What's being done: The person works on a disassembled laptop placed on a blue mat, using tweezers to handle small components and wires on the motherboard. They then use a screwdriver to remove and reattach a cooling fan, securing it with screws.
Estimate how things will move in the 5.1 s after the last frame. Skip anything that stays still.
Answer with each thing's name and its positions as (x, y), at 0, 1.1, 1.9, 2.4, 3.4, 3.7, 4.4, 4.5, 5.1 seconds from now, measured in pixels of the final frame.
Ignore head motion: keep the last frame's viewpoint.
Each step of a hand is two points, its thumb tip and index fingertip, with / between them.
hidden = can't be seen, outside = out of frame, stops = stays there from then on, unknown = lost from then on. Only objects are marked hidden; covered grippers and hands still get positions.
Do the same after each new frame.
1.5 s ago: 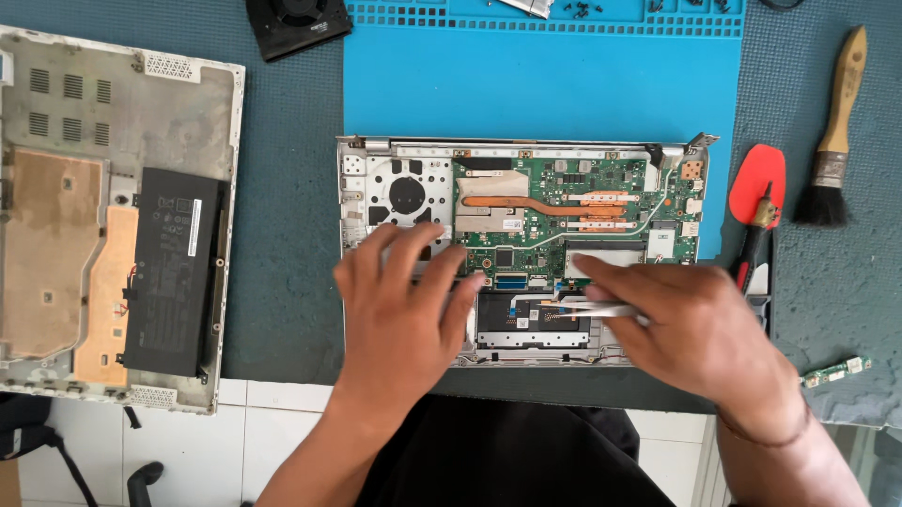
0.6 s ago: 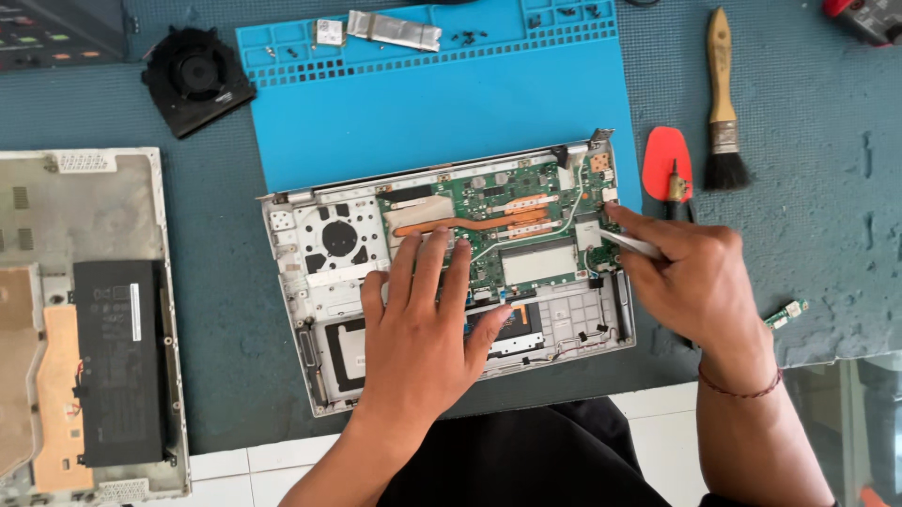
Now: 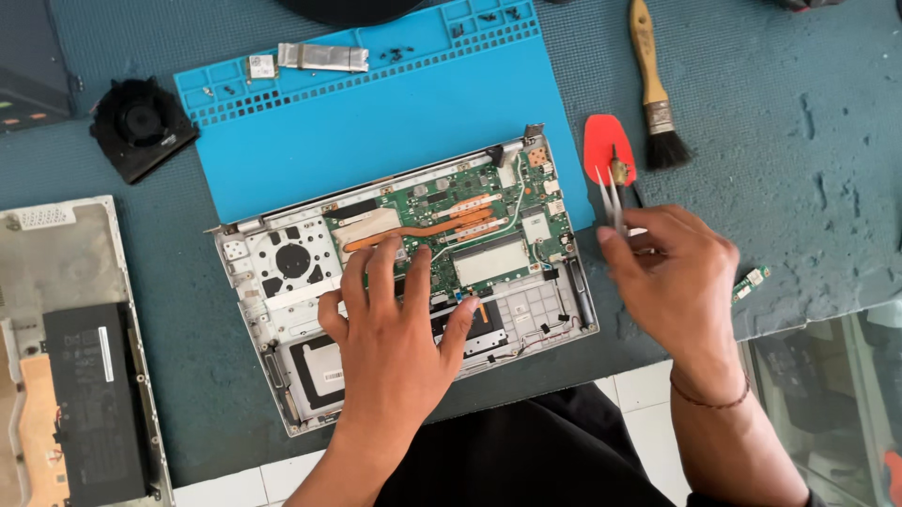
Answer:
silver metal tweezers: (613, 204) (583, 239) stops
metal laptop hinge bracket: (533, 132) (527, 138) (521, 148) (521, 145) (526, 147) (526, 150) (531, 161) stops
left hand: (475, 299)/(424, 259) (507, 181)/(501, 141) (499, 184)/(496, 142) (500, 186)/(498, 145) (515, 167)/(511, 138) (522, 169)/(514, 139) (299, 262)/(283, 216) (208, 297)/(196, 263) (214, 311)/(194, 271)
right hand: (607, 231)/(619, 223) (533, 137)/(535, 133) (529, 146)/(538, 149) (543, 165)/(542, 175) (542, 151)/(539, 143) (534, 158)/(532, 141) (559, 156)/(552, 147) (540, 159)/(536, 155) (587, 168)/(591, 167)

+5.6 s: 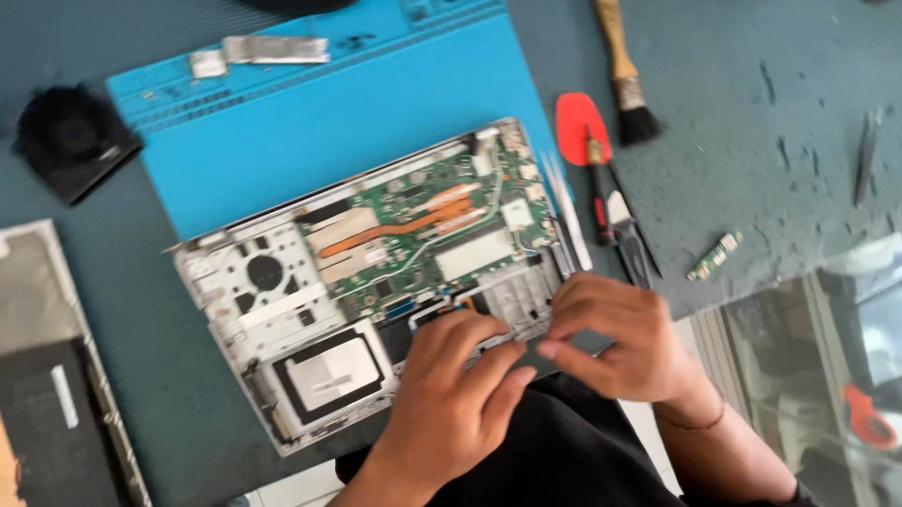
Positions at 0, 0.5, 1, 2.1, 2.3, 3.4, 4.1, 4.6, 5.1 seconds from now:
small green circuit board: (716, 256) (716, 256) (725, 229) (394, 364) (363, 368) (346, 332) (306, 336) (276, 312) (280, 318)
left hand: (528, 372)/(522, 347) (688, 359)/(673, 335) (733, 364)/(715, 337) (364, 368)/(372, 348) (326, 369)/(337, 349) (320, 367)/(322, 335) (322, 371)/(287, 341) (247, 353)/(237, 321) (254, 345)/(253, 322)
right hand: (536, 346)/(553, 339) (707, 272)/(728, 263) (718, 241)/(727, 257) (408, 397)/(396, 365) (373, 411)/(356, 370) (363, 337)/(356, 318) (319, 348)/(303, 327) (283, 291)/(274, 302) (276, 298)/(271, 310)

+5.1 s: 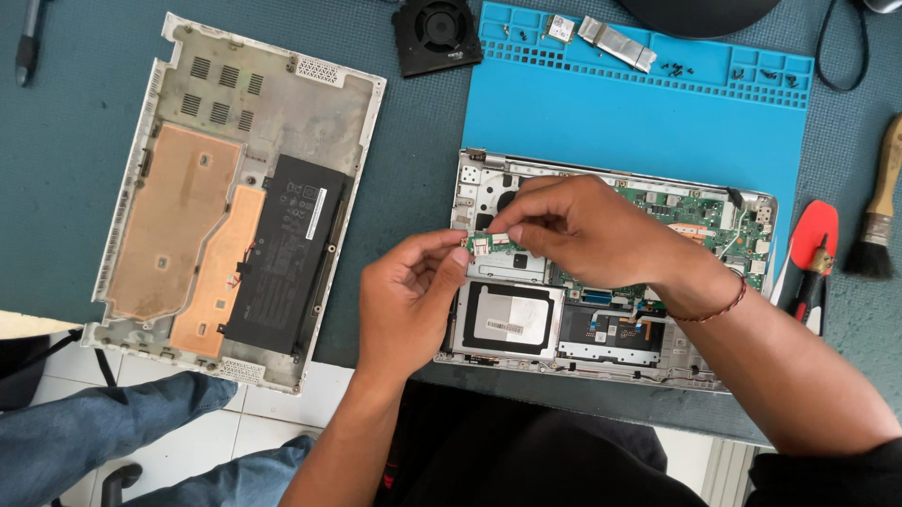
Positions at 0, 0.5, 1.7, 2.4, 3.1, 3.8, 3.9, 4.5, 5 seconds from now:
small green circuit board: (490, 245) (497, 259) (502, 246) (505, 247) (508, 247) (502, 238) (502, 238) (491, 254) (481, 268)
left hand: (461, 254)/(464, 234) (464, 252)/(470, 245) (460, 257)/(465, 266) (481, 276)/(483, 274) (489, 273)/(492, 282) (488, 272)/(487, 269) (478, 268)/(482, 267) (463, 265)/(467, 263) (458, 268)/(455, 249)
right hand: (514, 226)/(495, 234) (523, 244)/(502, 256) (546, 231)/(514, 217) (527, 227)/(512, 212) (535, 236)/(520, 222) (535, 226)/(523, 216) (536, 229)/(525, 218) (525, 270)/(518, 249) (507, 295)/(497, 283)

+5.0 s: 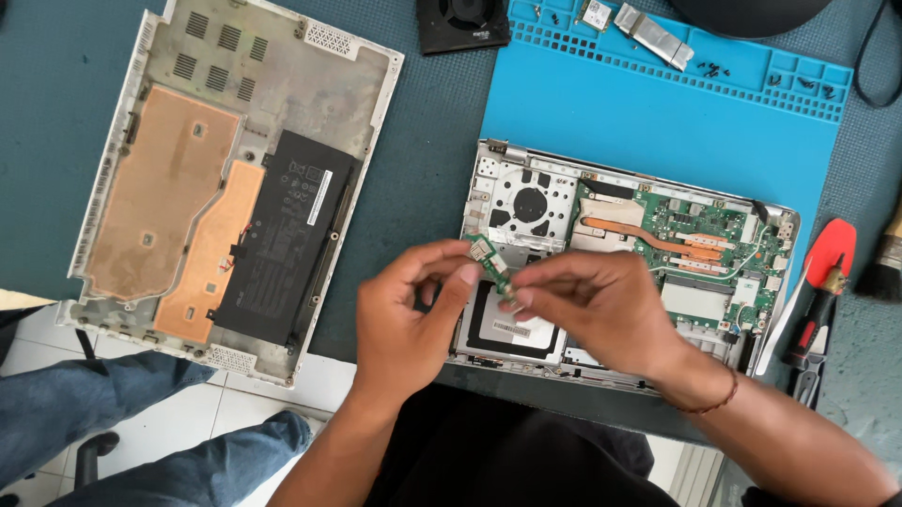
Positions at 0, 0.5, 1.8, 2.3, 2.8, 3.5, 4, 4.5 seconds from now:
small green circuit board: (495, 269) (488, 214) (472, 225) stops
left hand: (471, 269)/(469, 247) (477, 234)/(473, 211) (458, 272)/(462, 250) (460, 263)/(464, 240) (466, 261)/(471, 252) (471, 275)/(466, 255) (461, 264)/(461, 256) (459, 258)/(467, 229)
right hand: (520, 300)/(510, 285) (510, 234)/(504, 177) (496, 197)/(488, 194) (492, 199)/(483, 199) (500, 208)/(487, 199) (495, 203)/(491, 200) (484, 210)/(488, 194) (481, 209)/(483, 196)

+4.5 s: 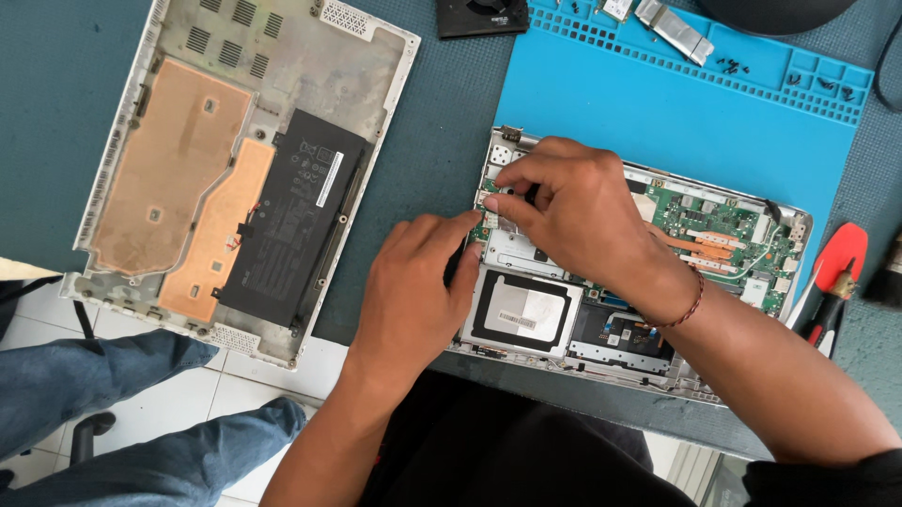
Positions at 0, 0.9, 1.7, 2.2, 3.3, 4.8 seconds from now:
left hand: (471, 247)/(481, 217) (468, 215)/(474, 182) (490, 174)/(497, 142) (488, 176)/(489, 138) (483, 155)/(480, 181) (493, 163)/(489, 162)
right hand: (495, 198)/(497, 184) (564, 141)/(562, 120) (513, 129)/(517, 147) (511, 151)/(516, 178) (505, 158)/(507, 131) (517, 150)/(509, 130)

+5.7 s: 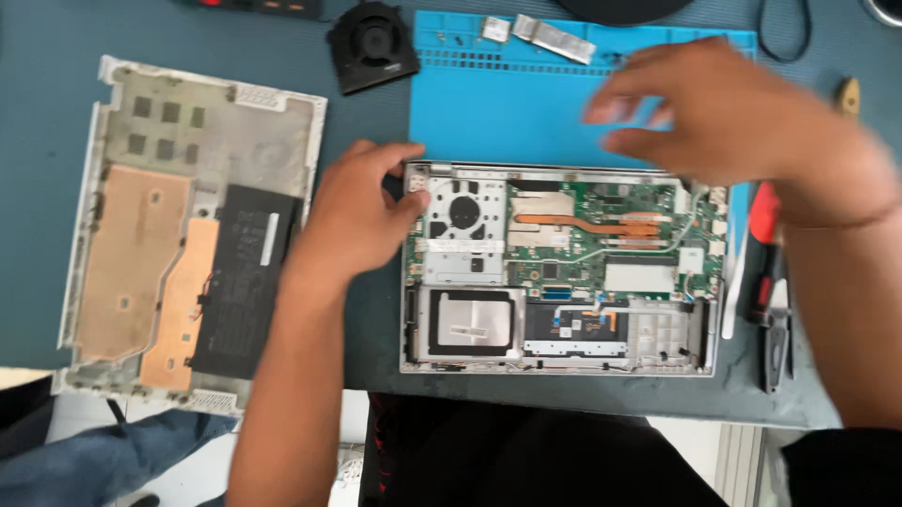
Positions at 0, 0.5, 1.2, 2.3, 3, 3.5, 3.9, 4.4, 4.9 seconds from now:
black and red screwdriver: (767, 275) (767, 275) (767, 275) (767, 275) (767, 275) (797, 250) (699, 328) (688, 341) (643, 385)
left hand: (424, 192)/(424, 148) (416, 192)/(421, 167) (683, 212)/(686, 162) (657, 196)/(653, 198) (599, 337)/(584, 343) (624, 364)/(612, 360) (661, 339)/(654, 267) (644, 336)/(646, 319) (595, 390)/(594, 381)
right hand: (615, 136)/(593, 124) (724, 201)/(712, 180) (720, 204)/(717, 180) (811, 207)/(821, 223) (780, 327)/(794, 314) (778, 272)/(792, 278) (688, 338)/(708, 326) (659, 345)/(686, 334) (633, 395)/(645, 378)

